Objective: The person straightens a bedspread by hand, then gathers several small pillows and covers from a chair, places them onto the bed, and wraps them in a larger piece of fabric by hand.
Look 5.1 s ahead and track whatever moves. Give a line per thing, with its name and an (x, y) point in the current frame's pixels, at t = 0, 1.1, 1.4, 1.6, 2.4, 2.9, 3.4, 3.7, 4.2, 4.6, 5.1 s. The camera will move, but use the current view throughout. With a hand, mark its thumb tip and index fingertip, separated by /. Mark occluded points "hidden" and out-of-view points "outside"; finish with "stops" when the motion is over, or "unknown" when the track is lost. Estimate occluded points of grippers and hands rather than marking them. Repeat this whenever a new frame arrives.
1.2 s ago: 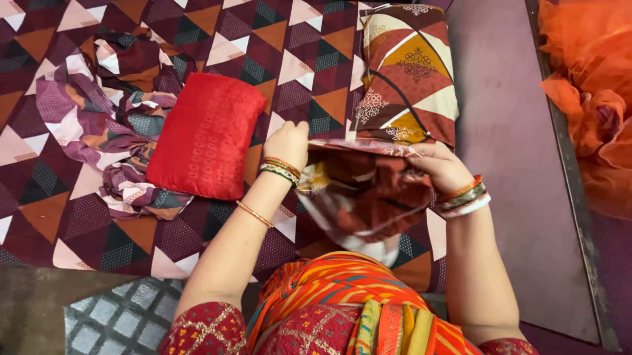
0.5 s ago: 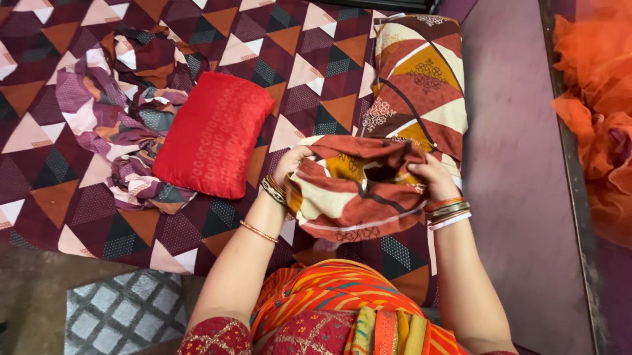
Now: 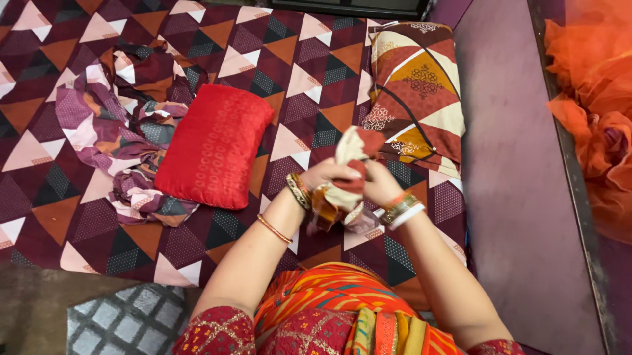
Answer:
brown, mustard and cream patterned pillow cover: (344, 182) (350, 150) (339, 166) (351, 158) (362, 171) (339, 189) (344, 186) (342, 174) (349, 176) (336, 181) (373, 161)
left hand: (355, 174)/(365, 172) (346, 171)/(338, 179) (291, 165)/(291, 168) (269, 161)/(282, 157) (357, 169)/(355, 156) (332, 156)/(340, 148) (311, 159)/(333, 151) (320, 146)/(336, 140) (335, 156)/(352, 142) (319, 144)/(317, 142) (359, 199)/(360, 189)
right hand: (352, 182)/(345, 169) (357, 156)/(360, 159) (385, 150)/(381, 150) (442, 125)/(435, 129) (390, 152)/(384, 146) (354, 175)/(369, 153) (405, 160)/(405, 149) (399, 159)/(403, 152) (362, 179)/(360, 171) (386, 152)/(375, 156) (452, 125)/(447, 129)

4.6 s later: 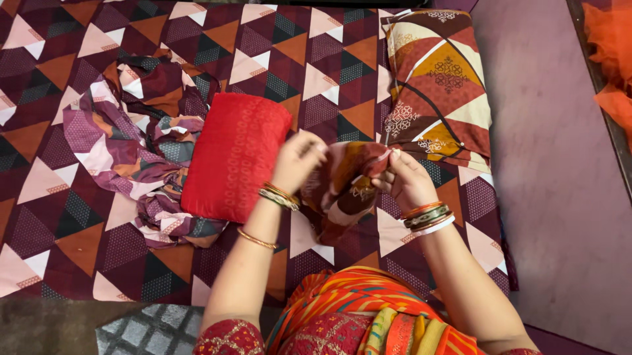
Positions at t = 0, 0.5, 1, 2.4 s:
brown, mustard and cream patterned pillow cover: (346, 187) (383, 164) (369, 178) (332, 171)
left hand: (325, 151)/(324, 149) (371, 204)/(370, 195) (390, 186)/(378, 169) (238, 91)/(242, 82)
right hand: (396, 154)/(384, 159) (463, 122)/(458, 127) (414, 143)/(409, 143) (425, 201)/(423, 183)

